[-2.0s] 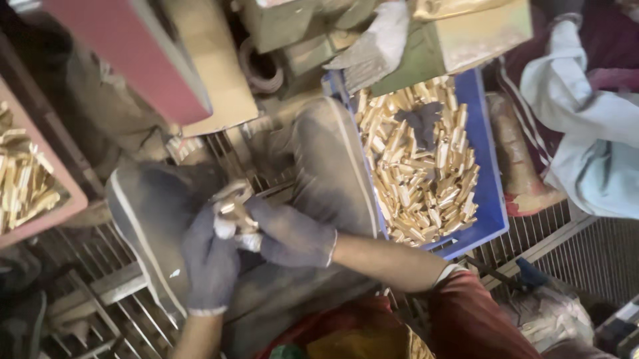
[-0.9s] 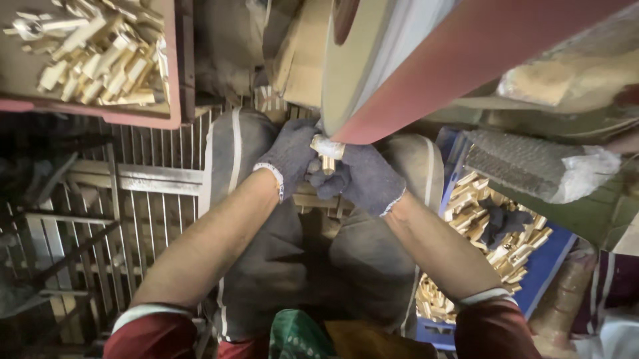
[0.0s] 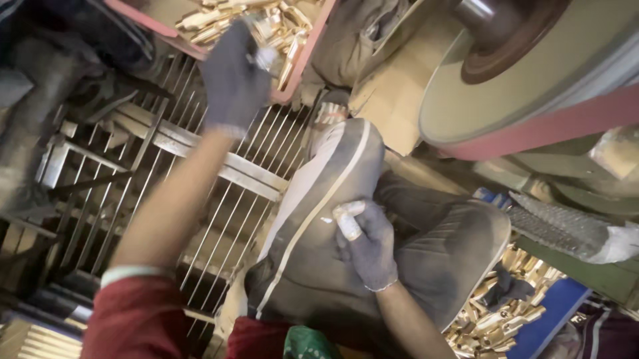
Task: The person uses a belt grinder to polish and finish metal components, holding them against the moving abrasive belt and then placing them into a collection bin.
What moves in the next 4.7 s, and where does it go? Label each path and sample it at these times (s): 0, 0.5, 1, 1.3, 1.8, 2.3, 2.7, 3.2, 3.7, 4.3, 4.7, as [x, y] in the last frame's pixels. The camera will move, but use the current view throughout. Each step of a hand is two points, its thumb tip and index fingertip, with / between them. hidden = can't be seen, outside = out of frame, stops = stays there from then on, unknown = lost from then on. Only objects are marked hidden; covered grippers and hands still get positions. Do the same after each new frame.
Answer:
brass lever handle: hidden hidden hidden hidden hidden hidden hidden [492, 335] [425, 274] [442, 163] [423, 159]
left hand: [268, 53]/[254, 35] [255, 96]/[252, 73] [264, 222]/[263, 227] [247, 242]/[245, 244] [393, 253]/[391, 244] [412, 225]/[413, 223] [422, 228]/[422, 227] [471, 314]/[466, 284] [430, 277]/[422, 232] [440, 152]/[441, 130] [421, 138]/[410, 132]
right hand: [341, 216]/[341, 215] [346, 204]/[341, 205] [401, 212]/[388, 220] [372, 235]/[365, 228] [440, 329]/[444, 329] [468, 329]/[478, 325] [469, 353]/[473, 345] outside [425, 302]/[432, 269] [438, 185]/[430, 179] [425, 179]/[413, 181]

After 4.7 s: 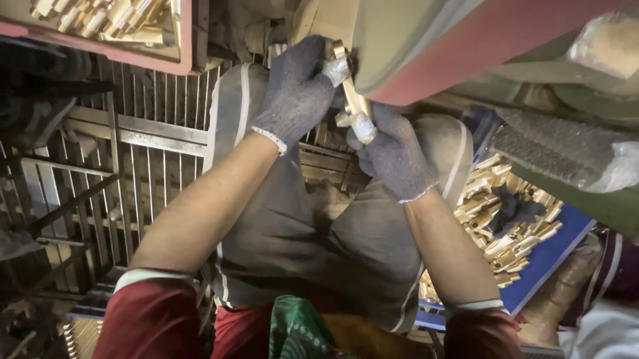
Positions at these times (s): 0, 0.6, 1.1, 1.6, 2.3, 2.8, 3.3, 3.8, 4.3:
brass lever handle: [350, 90] [353, 89] [356, 176] [356, 320] [362, 250] [364, 81] [359, 87] [359, 117] [381, 273]
left hand: [345, 61]/[332, 56] [347, 62]/[334, 57] [343, 133]/[341, 132] [336, 327]/[378, 290] [349, 267]/[363, 213] [361, 49]/[345, 46] [352, 52]/[346, 49] [347, 78]/[341, 84] [366, 282]/[389, 243]
right hand: [354, 116]/[342, 122] [353, 121]/[344, 115] [384, 216]/[354, 191] [324, 352]/[367, 303] [365, 278]/[373, 240] [366, 115]/[357, 95] [366, 111]/[355, 116] [372, 144]/[351, 143] [365, 303]/[386, 249]

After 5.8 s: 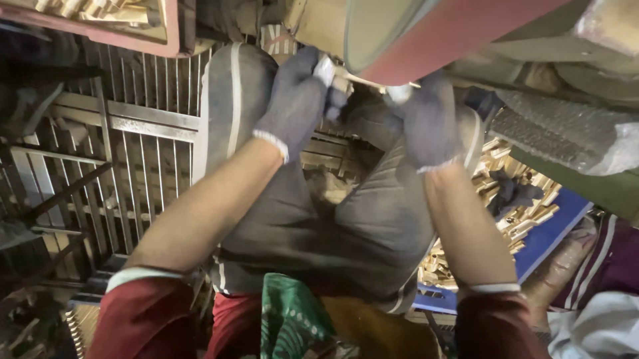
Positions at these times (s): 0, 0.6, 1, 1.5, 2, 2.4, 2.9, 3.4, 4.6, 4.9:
brass lever handle: [369, 83] [371, 88] [375, 93] [379, 90] [392, 103] [387, 111] [377, 95] [372, 94] [370, 95] [403, 207]
left hand: [329, 67]/[338, 66] [331, 77]/[342, 72] [330, 100]/[342, 74] [341, 77]/[351, 67] [342, 104]/[358, 78] [338, 121]/[349, 93] [336, 93]/[345, 71] [328, 77]/[335, 70] [325, 97]/[336, 73] [352, 188]/[366, 180]
right hand: [391, 82]/[401, 75] [396, 90]/[402, 70] [397, 91]/[400, 77] [407, 81]/[401, 66] [414, 111]/[418, 101] [415, 122]/[412, 112] [401, 85]/[400, 82] [393, 85]/[392, 74] [396, 86]/[391, 87] [410, 216]/[424, 188]

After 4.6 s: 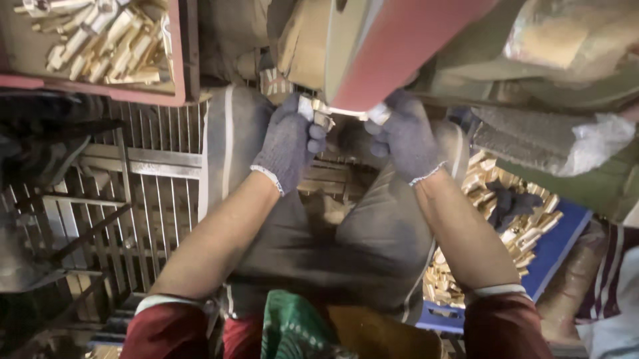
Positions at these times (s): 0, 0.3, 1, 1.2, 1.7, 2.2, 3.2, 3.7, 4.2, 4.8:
brass lever handle: [348, 112] [382, 203] [356, 109] [356, 123] [360, 330] [359, 262] [338, 144] [342, 193] [343, 130] [334, 144]
left hand: [310, 117]/[318, 96] [331, 185]/[348, 183] [316, 117]/[332, 95] [316, 129]/[333, 121] [348, 288]/[375, 266] [355, 263]/[374, 243] [330, 111]/[338, 110] [345, 210]/[338, 192] [336, 118]/[339, 119] [329, 107]/[341, 113]
right hand: [369, 102]/[366, 103] [390, 212]/[401, 186] [377, 94]/[374, 89] [380, 147]/[381, 119] outside/[378, 313] [350, 279]/[350, 249] [322, 121]/[319, 119] [348, 214]/[358, 181] [327, 150]/[315, 133] [325, 124]/[318, 128]

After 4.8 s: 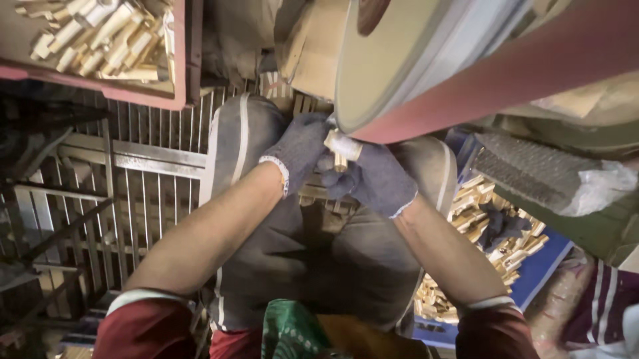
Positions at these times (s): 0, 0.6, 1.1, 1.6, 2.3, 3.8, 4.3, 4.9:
brass lever handle: [340, 158] [262, 193] hidden hidden hidden hidden hidden hidden
brass lever handle: hidden hidden hidden hidden hidden hidden [491, 275] [381, 206]
left hand: [337, 121]/[348, 127] [274, 202]/[262, 167] unknown
right hand: [336, 139]/[326, 142] [276, 232]/[284, 210] [284, 204]/[291, 205] [285, 195]/[292, 194] [291, 206]/[294, 215] [477, 266]/[492, 271] [509, 308]/[490, 286] [388, 230]/[391, 200]

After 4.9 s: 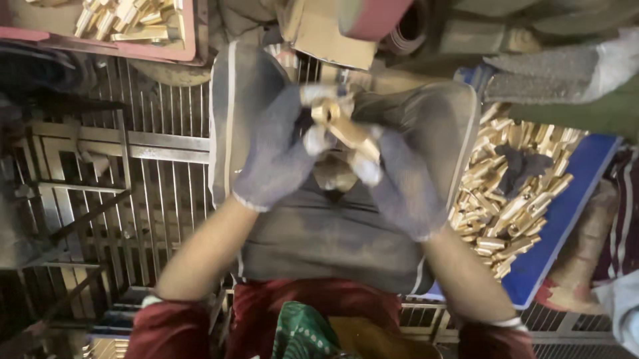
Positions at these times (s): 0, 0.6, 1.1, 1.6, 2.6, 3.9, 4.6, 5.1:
brass lever handle: [345, 130] [317, 37] [316, 34] [323, 55] [360, 210] [329, 38] [346, 172] [368, 156]
left hand: [338, 125]/[332, 92] [309, 8]/[303, 11] [309, 2]/[301, 3] [308, 25]/[302, 34] [340, 191]/[370, 161] [315, 6]/[305, 8] [327, 133]/[355, 107] [340, 154]/[340, 125]
right hand: [357, 155]/[356, 124] [324, 57]/[314, 65] [321, 56]/[316, 54] [338, 85]/[326, 83] [346, 255]/[360, 225] [326, 59]/[321, 63] [328, 229]/[344, 191] [383, 173]/[403, 145]

